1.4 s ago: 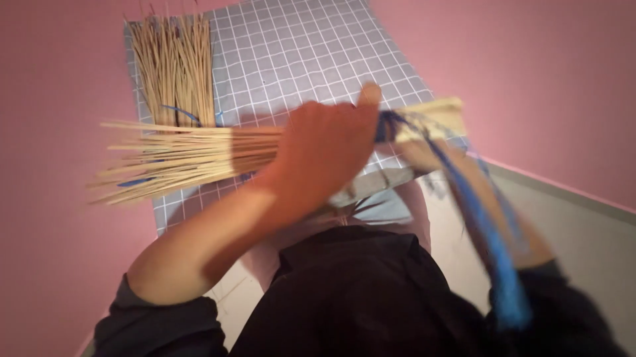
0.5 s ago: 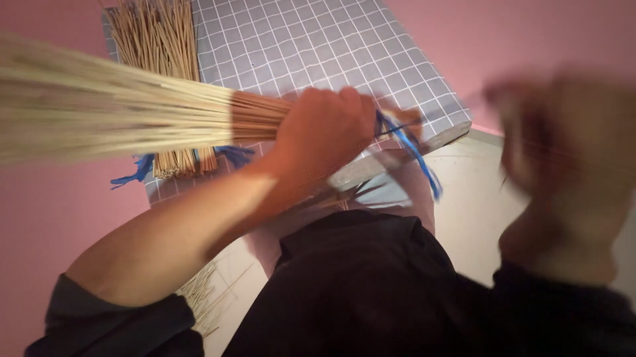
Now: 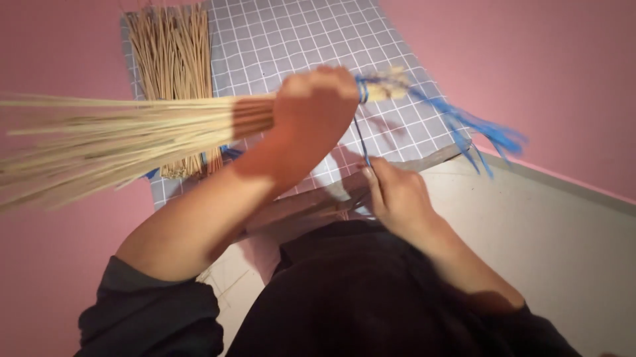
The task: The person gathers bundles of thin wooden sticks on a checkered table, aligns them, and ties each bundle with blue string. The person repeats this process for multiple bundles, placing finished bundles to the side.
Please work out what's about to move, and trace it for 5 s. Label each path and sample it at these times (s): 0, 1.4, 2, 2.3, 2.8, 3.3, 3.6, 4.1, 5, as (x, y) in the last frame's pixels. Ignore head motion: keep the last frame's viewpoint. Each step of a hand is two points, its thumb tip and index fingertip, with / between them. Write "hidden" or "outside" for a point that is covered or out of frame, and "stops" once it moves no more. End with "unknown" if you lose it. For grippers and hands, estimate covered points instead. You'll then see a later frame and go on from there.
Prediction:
bundle of thin wooden sticks: (214, 121) (314, 163) (313, 160) stops
blue plastic string: (364, 94) (334, 87) (313, 85) (316, 87) (315, 85) (319, 81) (315, 79) (316, 80) (324, 76)
left hand: (332, 84)/(332, 89) (328, 74)/(332, 90) (304, 71)/(312, 76) (301, 78)/(310, 80) (279, 83)/(289, 86) (311, 79)/(312, 70) (302, 75)/(301, 65) (298, 74)/(300, 68) (316, 79)/(317, 75)
right hand: (367, 172)/(364, 166) (340, 94)/(341, 99) (323, 79)/(322, 87) (332, 73)/(312, 77) (322, 76)/(314, 68) (324, 71)/(318, 65) (327, 71)/(322, 62) (324, 71)/(319, 62) (323, 82)/(321, 67)

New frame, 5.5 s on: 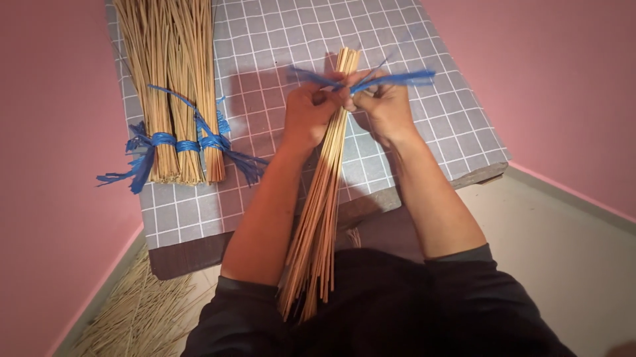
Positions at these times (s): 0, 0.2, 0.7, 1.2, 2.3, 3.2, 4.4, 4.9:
blue plastic string: (348, 87) (348, 88) (351, 86) (352, 92) (335, 86) (333, 87) (339, 92) (332, 85)
left hand: (344, 95)/(340, 80) (343, 96)/(345, 84) (344, 91)/(346, 84) (341, 106)/(348, 90) (330, 86)/(328, 95) (321, 79)/(322, 85) (329, 84)/(333, 89) (312, 73)/(316, 81)
right hand: (348, 98)/(351, 78) (348, 100)/(352, 71) (355, 77)/(349, 80) (354, 76)/(354, 68) (340, 99)/(341, 98) (365, 87)/(364, 91) (349, 105)/(348, 100) (365, 98)/(361, 92)

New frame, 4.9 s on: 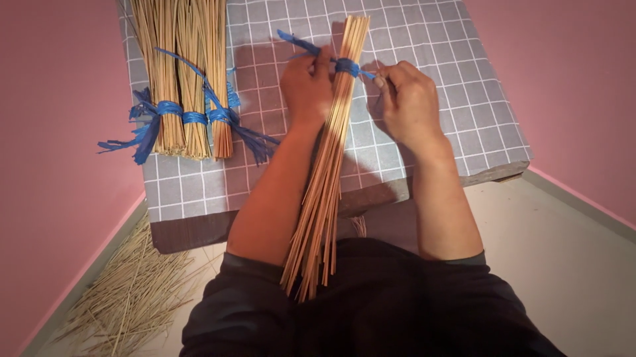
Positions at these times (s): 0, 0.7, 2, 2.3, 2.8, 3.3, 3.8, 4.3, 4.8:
bundle of thin wooden sticks: (328, 159) (357, 149) (188, 36) (205, 36) (209, 63) stops
blue plastic string: (347, 66) (392, 36) (169, 60) (178, 64) (208, 98) stops
left hand: (326, 51)/(329, 61) (320, 50)/(331, 58) (213, 73)/(184, 50) (217, 77)/(187, 53) (332, 159)/(327, 148) (334, 159)/(330, 156) (338, 165)/(333, 154) stops
right hand: (381, 82)/(377, 76) (382, 101)/(379, 86) (377, 134)/(380, 108) (380, 136)/(383, 113) (390, 126)/(388, 117) (392, 125)/(390, 117) (391, 130)/(389, 122) (391, 131)/(389, 123) (396, 131)/(393, 123)

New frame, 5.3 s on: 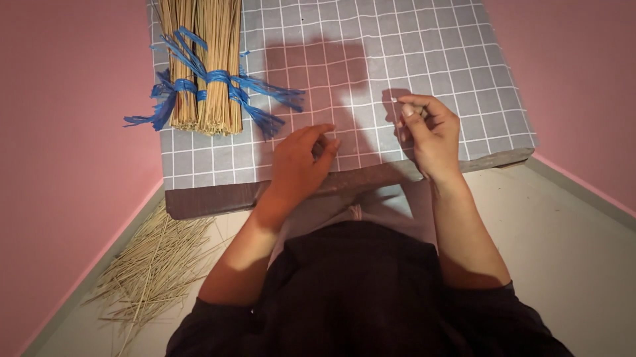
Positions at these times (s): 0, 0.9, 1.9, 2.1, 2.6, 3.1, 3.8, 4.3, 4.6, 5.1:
bundle of thin wooden sticks: (219, 45) (219, 45) (219, 45) (219, 45) (219, 45) (219, 45) (225, 23) outside outside (304, 6)
blue plastic string: (218, 76) (218, 76) (218, 76) (218, 76) (218, 76) (218, 76) (263, 81) (251, 18) (308, 62) (330, 70)
left hand: (339, 144)/(334, 130) (338, 76)/(337, 67) (337, 75)/(337, 67) (336, 74)/(336, 65) (335, 71)/(337, 64) (338, 70)/(338, 66) (255, 17)/(243, 15) outside (304, 13)/outside (321, 38)/(323, 20)
right hand: (405, 108)/(401, 100) (409, 110)/(405, 101) (410, 112)/(407, 104) (411, 111)/(408, 103) (410, 108)/(407, 101) (411, 110)/(408, 101) (409, 110)/(404, 101) (408, 103)/(406, 94) (392, 68)/(396, 43) (347, 77)/(343, 63)

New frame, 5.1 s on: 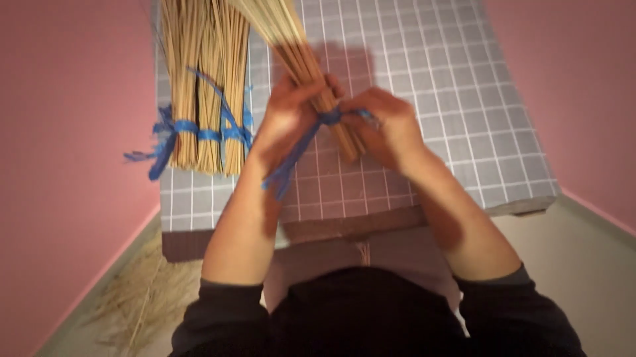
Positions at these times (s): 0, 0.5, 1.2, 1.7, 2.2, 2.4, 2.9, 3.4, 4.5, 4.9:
bundle of thin wooden sticks: (298, 61) (300, 68) (305, 71) (266, 75) (246, 81) (249, 84) (242, 80) (220, 86) (242, 81) (233, 85)
blue plastic string: (330, 117) (333, 120) (334, 128) (328, 137) (329, 131) (332, 148) (337, 143) (341, 122) (344, 151) (340, 157)
left hand: (320, 85)/(323, 63) (326, 89)/(322, 70) (330, 89)/(322, 77) (295, 73)/(296, 76) (291, 83)/(288, 94) (289, 90)/(284, 101) (304, 88)/(299, 94) (266, 73)/(283, 100) (296, 78)/(301, 110) (271, 70)/(279, 57)
right hand: (349, 125)/(344, 112) (348, 122)/(349, 115) (348, 121)/(347, 115) (427, 77)/(393, 93) (387, 93)/(380, 90) (409, 78)/(390, 78) (360, 116)/(351, 107) (439, 74)/(418, 87) (338, 165)/(339, 120) (332, 160)/(331, 132)

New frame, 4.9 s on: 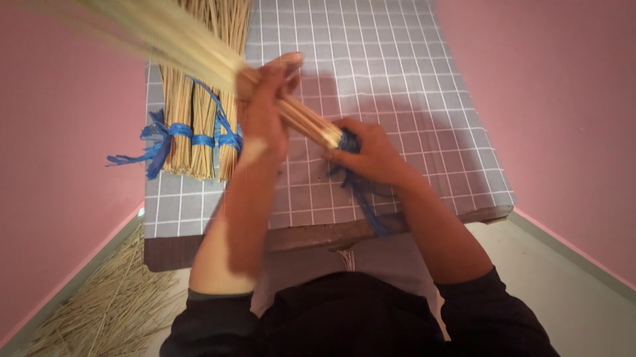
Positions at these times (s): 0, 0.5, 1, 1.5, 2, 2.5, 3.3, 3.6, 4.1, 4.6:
bundle of thin wooden sticks: (243, 79) (258, 78) (342, 66) (484, 46) (423, 61) (405, 70) (407, 67) (413, 67) stops
blue plastic string: (348, 147) (373, 180) (373, 180) (366, 163) (376, 155) (380, 166) stops
bundle of thin wooden sticks: (177, 84) (177, 84) (177, 84) (177, 84) (177, 84) (177, 84) (168, 37) (122, 18) (310, 41) (297, 53)
left hand: (278, 69)/(285, 59) (287, 69)/(305, 64) (384, 88)/(373, 71) (343, 140)/(347, 132) (372, 168)/(360, 125) (331, 194)/(344, 121) (151, 89)/(139, 95) (157, 60)/(135, 23) (302, 64)/(315, 54) (314, 76)/(321, 81)
right hand: (329, 158)/(328, 132) (382, 107)/(355, 94) (360, 142)/(351, 103) (462, 63)/(461, 42) (431, 107)/(450, 60) (401, 119)/(422, 94) (422, 112)/(429, 100) (437, 91)/(454, 75) (355, 126)/(350, 90) (343, 122)/(342, 114)

